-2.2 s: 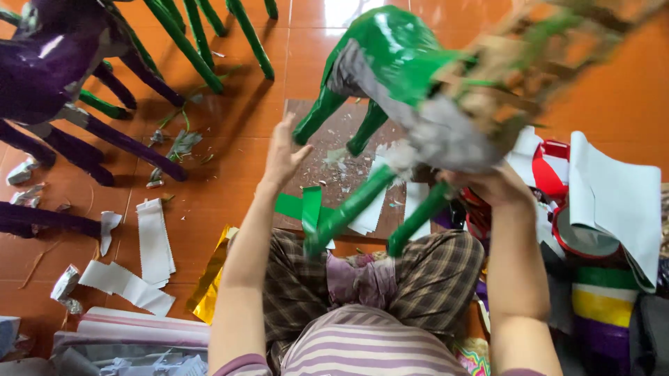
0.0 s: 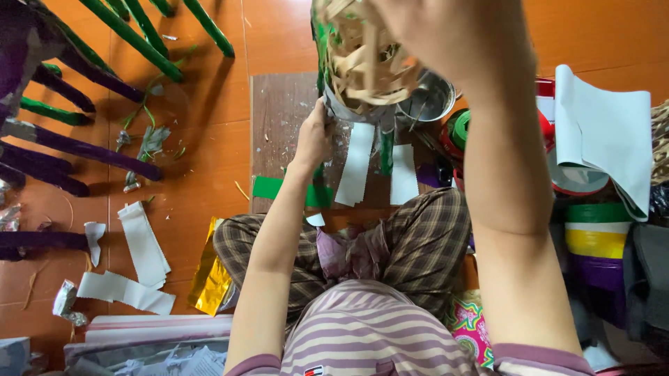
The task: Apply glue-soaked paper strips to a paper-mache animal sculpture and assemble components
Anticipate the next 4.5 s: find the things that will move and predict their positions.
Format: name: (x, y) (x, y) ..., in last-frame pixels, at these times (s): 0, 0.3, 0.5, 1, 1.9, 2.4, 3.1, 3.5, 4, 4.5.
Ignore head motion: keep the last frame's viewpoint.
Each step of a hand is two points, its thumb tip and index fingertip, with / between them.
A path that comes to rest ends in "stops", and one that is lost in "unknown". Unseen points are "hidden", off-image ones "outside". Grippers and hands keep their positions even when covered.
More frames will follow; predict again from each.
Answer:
green paper-mache animal with woven bamboo head: (364, 63) outside stops
thin glue brush: (426, 139) (426, 139) hidden hidden hidden (410, 105) (389, 171) (335, 144) (328, 190) (337, 206)
green paper strip with white back: (355, 164) (355, 164) (355, 164) (355, 164) (355, 164) (337, 157) (330, 146) (325, 154) (318, 153) (317, 154)
left hand: (335, 126)/(332, 100) (330, 146)/(320, 105) (326, 177)/(322, 171) (323, 162)/(311, 139) (334, 191)/(329, 188) (329, 181)/(321, 178) (329, 182)/(325, 183) (330, 187)/(326, 190) (321, 187)/(321, 190) (321, 184)/(322, 184)

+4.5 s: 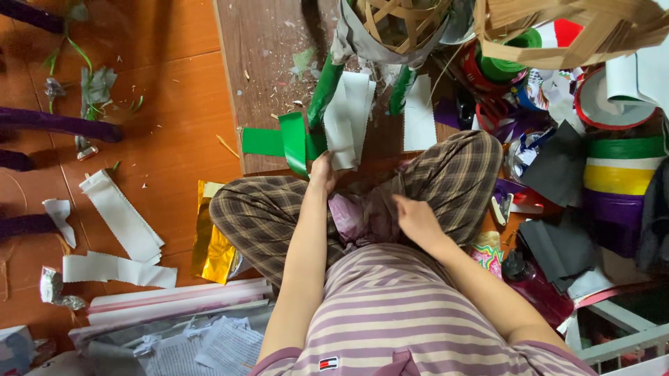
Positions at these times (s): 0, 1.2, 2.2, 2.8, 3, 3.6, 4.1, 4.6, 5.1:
green paper-mache animal with woven bamboo head: (397, 26) (397, 26) (397, 26) (397, 26) (397, 26) (397, 26) outside outside outside
thin glue brush: (371, 188) (376, 117) (463, 60) stops
green paper strip with white back: (339, 125) (347, 129) (381, 133) (370, 136) (366, 84) (357, 69) (349, 56) (342, 47) (352, 38)
left hand: (333, 145)/(332, 143) (333, 145)/(332, 149) (339, 133)/(343, 128) (327, 126)/(329, 120) (295, 76)/(292, 73) (285, 11)/(298, 18) outside outside (284, 6)/outside
right hand: (399, 206)/(390, 199) (385, 140)/(386, 132) (379, 134)/(380, 134) (386, 127)/(384, 118) (416, 63)/(418, 54) (410, 5)/(405, 12) outside outside (408, 9)/outside

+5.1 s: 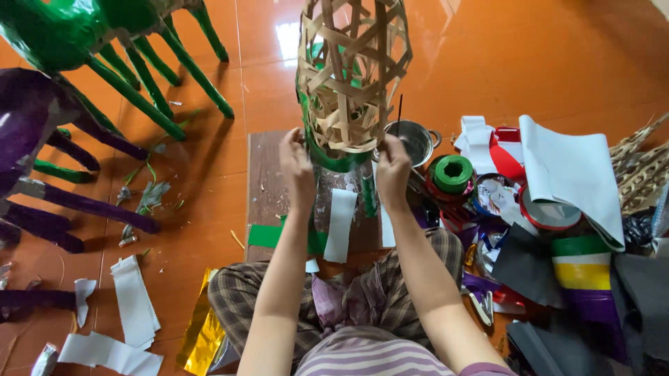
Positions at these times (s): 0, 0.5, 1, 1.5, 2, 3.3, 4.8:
green paper-mache animal with woven bamboo head: (345, 99) (353, 112) (360, 122) (347, 148) (357, 154) (335, 123) (335, 123)
thin glue brush: (415, 172) (415, 172) (415, 172) (415, 172) (415, 172) (418, 197) (342, 296)
green paper strip with white back: (338, 163) (342, 180) stops
green paper strip with white back: (340, 225) (340, 225) (340, 225) (340, 225) (340, 225) (337, 239) (326, 241)
left hand: (299, 144)/(300, 127) (313, 143)/(311, 127) (309, 195)/(306, 170) (320, 201)/(324, 179) (322, 209)/(315, 175) (342, 263)/(333, 253) (335, 262)/(332, 264)
right hand: (379, 152)/(373, 139) (380, 171)/(376, 142) (428, 114)/(442, 75) (402, 113)/(341, 66) unknown

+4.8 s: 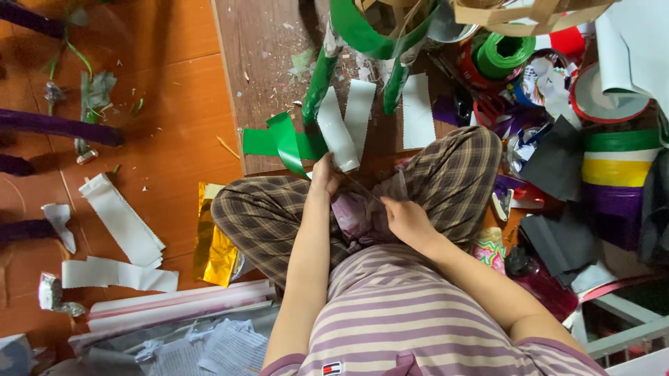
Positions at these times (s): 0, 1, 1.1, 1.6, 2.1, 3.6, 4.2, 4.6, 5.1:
green paper-mache animal with woven bamboo head: (382, 21) (382, 21) (382, 21) (382, 21) (382, 21) outside outside outside outside
thin glue brush: (361, 188) (370, 125) (376, 122) (467, 23) (485, 35) (485, 35) (485, 35) (485, 35) (457, 27)
green paper strip with white back: (337, 129) (335, 134) (333, 128) (351, 141) (371, 141) (381, 78) (361, 68) hidden hidden
left hand: (345, 149)/(338, 151) (333, 149)/(332, 152) (339, 151)/(335, 146) (323, 140)/(335, 128) (334, 144)/(340, 137) (292, 3)/(300, 5) outside outside (336, 137)/(330, 139)
right hand: (392, 207)/(382, 203) (377, 138)/(374, 126) (396, 150)/(393, 137) (453, 47)/(462, 16) (366, 134)/(368, 131) (432, 3)/outside outside outside (441, 51)/(453, 35)

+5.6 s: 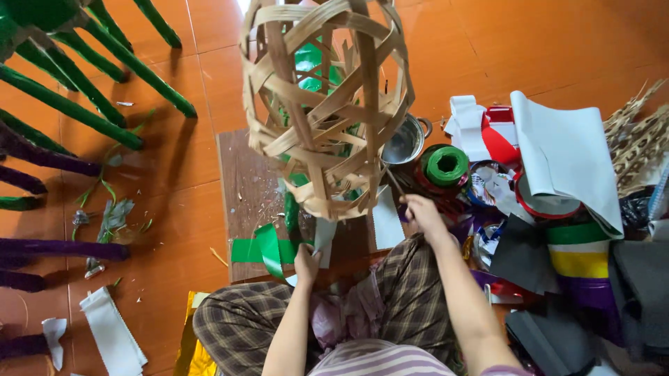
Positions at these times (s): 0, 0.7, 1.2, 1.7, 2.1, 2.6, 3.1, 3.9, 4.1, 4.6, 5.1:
green paper-mache animal with woven bamboo head: (324, 125) (324, 125) (324, 125) (324, 125) (324, 125) (324, 125) (324, 125) (291, 115) (292, 121) (279, 112) (281, 117)
thin glue brush: (395, 183) (327, 258) (322, 297) (346, 232) (370, 168) (380, 186) stops
green paper strip with white back: (324, 240) (308, 266) (298, 260) (293, 254) (290, 260) (276, 298) (232, 230) (273, 195) (272, 205) hidden hidden
left hand: (323, 249)/(313, 249) (322, 277)/(316, 267) (317, 271)/(316, 270) (303, 258)/(308, 258) (288, 249)/(299, 242) (302, 261)/(286, 235) (205, 169)/(213, 152) (244, 124)/(247, 112) (244, 129)/(229, 115) (233, 143)/(248, 135) (233, 143)/(245, 123)
right hand: (411, 205)/(401, 199) (356, 268)/(349, 259) (352, 319)/(344, 308) (391, 291)/(384, 281) (364, 192)/(366, 166) (310, 248)/(308, 252) (349, 123)/(337, 126) (313, 124)/(315, 104) (328, 120)/(332, 100) (325, 136)/(311, 126) (312, 133)/(316, 124)

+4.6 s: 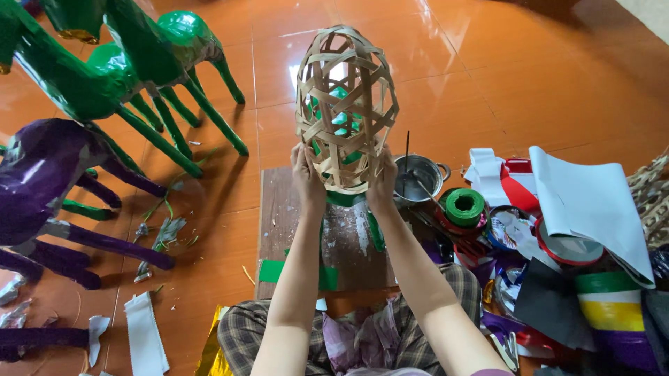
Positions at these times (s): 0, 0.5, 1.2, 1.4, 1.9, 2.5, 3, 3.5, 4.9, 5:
curled green paper strip: (286, 262) (286, 262) (286, 262) (286, 262) (286, 262) (286, 262) (295, 270) (293, 252) (352, 261) (348, 265)
flat green paper strip: (274, 272) (274, 272) (274, 272) (274, 272) (274, 272) (274, 272) (274, 272) (306, 250) (375, 213) (368, 223)
left hand: (308, 149)/(319, 145) (307, 149)/(318, 137) (308, 129)/(316, 123) (292, 153)/(302, 142) (301, 174)/(304, 155) (279, 248)/(277, 243) (318, 298)/(296, 285) (296, 266)/(301, 270) (342, 294)/(339, 282) (341, 287)/(342, 278)
right hand: (380, 149)/(369, 141) (366, 156)/(370, 149) (401, 129)/(387, 137) (404, 163)/(403, 146) (384, 185)/(384, 161) (415, 253)/(406, 247) (347, 303)/(347, 291) (329, 272)/(330, 263) (370, 238)/(366, 236) (382, 226)/(378, 213)

